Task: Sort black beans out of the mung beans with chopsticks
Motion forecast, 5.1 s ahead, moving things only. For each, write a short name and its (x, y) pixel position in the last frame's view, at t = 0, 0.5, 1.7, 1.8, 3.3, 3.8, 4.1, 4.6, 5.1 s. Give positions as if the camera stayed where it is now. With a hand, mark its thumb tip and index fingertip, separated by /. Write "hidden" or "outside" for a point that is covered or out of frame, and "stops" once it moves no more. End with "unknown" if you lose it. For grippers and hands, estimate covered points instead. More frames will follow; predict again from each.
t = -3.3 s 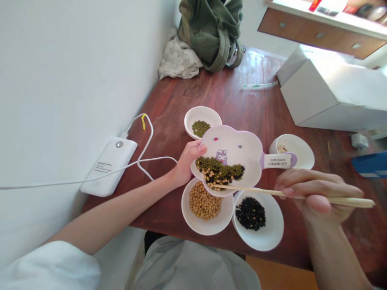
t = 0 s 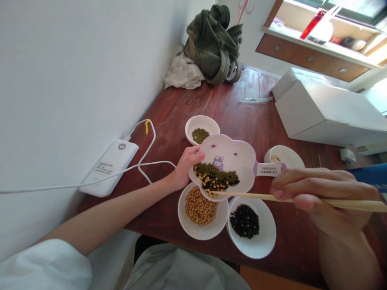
pair of wooden chopsticks: (293, 200) (295, 201) (290, 201) (291, 202) hidden (297, 209) (295, 201) (298, 203) (297, 204)
right hand: (290, 195)/(283, 203) (288, 196)/(286, 207) (282, 198)/(277, 206) (282, 199)/(277, 207) unknown

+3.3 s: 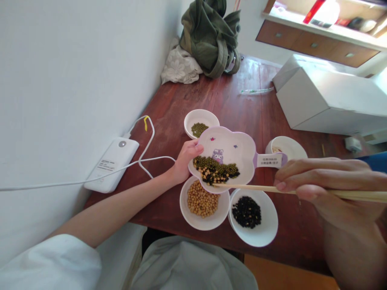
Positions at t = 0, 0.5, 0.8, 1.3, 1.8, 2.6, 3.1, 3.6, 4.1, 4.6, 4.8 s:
pair of wooden chopsticks: hidden (296, 197) (294, 189) (298, 191) (297, 192) (297, 192) (298, 196) (291, 188) (289, 187) (288, 193) (286, 194)
left hand: (205, 146)/(215, 148) (204, 145)/(216, 149) (204, 145)/(215, 148) (204, 146)/(216, 148) (204, 145)/(214, 150) (204, 146)/(212, 150) (203, 145)/(207, 151) (202, 146)/(206, 149) (204, 145)/(209, 150) stops

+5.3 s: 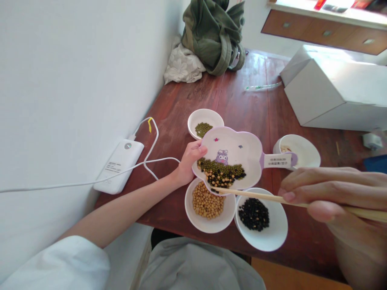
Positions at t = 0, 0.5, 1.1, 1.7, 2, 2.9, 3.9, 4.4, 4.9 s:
pair of wooden chopsticks: (296, 202) (304, 202) (306, 207) (309, 203) (301, 204) (290, 224) (262, 213) (266, 215) (264, 217)
right hand: (300, 192)/(293, 209) (318, 193)/(306, 205) (308, 200)/(302, 212) (309, 200)/(312, 210) (302, 206)/(302, 212) (313, 265)/(290, 229) (246, 228)/(243, 216) (248, 228)/(248, 218) (247, 230)/(247, 218)

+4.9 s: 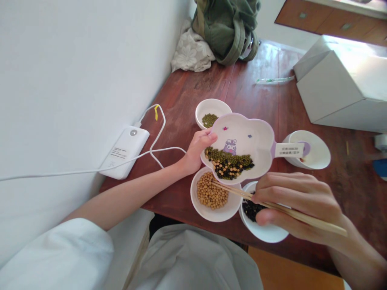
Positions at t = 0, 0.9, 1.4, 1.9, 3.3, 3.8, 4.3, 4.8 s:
pair of wooden chopsticks: (275, 207) (274, 207) (289, 216) (269, 223) (275, 212) (273, 215) (272, 210) (271, 210)
left hand: (218, 133)/(230, 138) (218, 133)/(228, 138) (218, 133)/(225, 140) (216, 132)/(222, 141) (218, 132)/(226, 139) (216, 132)/(225, 138) (216, 131)/(223, 142) (217, 131)/(226, 137)
right hand: (256, 219)/(256, 208) (254, 206)/(255, 210) (264, 223)/(266, 216) (237, 230)/(239, 213) (271, 222)/(241, 206) (260, 219)/(239, 207) (264, 217)/(240, 206) (266, 215)/(240, 207)

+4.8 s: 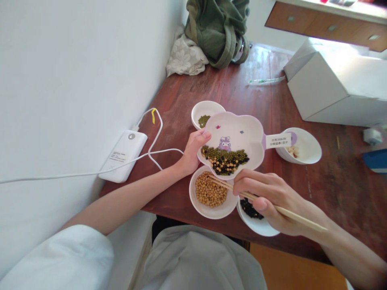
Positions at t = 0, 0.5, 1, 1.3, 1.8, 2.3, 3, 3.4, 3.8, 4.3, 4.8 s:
pair of wooden chopsticks: (264, 202) (264, 201) (269, 203) (267, 204) (258, 217) (274, 215) (265, 206) (264, 201) (266, 197) (265, 197) (261, 199)
right hand: (259, 206)/(237, 202) (252, 201)/(237, 203) (257, 201)/(241, 205) (257, 204)/(239, 203) (249, 218)/(231, 207) (274, 228)/(254, 216) (260, 216)/(238, 205) (248, 199)/(237, 202) (255, 195)/(240, 204) (252, 193)/(240, 200) (248, 195)/(237, 202)

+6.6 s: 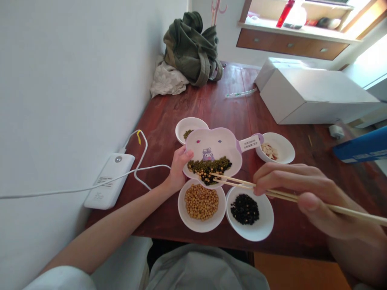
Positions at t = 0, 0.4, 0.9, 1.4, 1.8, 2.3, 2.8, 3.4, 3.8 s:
purple flower-shaped dish with handle: (212, 156) (213, 158) (221, 154) (254, 154) (254, 151) (251, 154) stops
pair of wooden chopsticks: (290, 197) (284, 188) (292, 175) (321, 160) (320, 169) (310, 171) (306, 171) (303, 172) (304, 174)
left hand: (193, 151)/(200, 151) (194, 152)/(199, 151) (208, 157)/(211, 144) (248, 159)/(247, 140) (247, 157)/(247, 138) (244, 158)/(246, 138) (245, 160)/(249, 143) stops
right hand: (306, 211)/(257, 201) (269, 187)/(251, 186) (297, 165)/(268, 179) (341, 136)/(305, 167) (347, 152)/(308, 172) (335, 155)/(297, 172) (327, 156)/(292, 171) (327, 159)/(291, 171) (329, 165)/(292, 175)

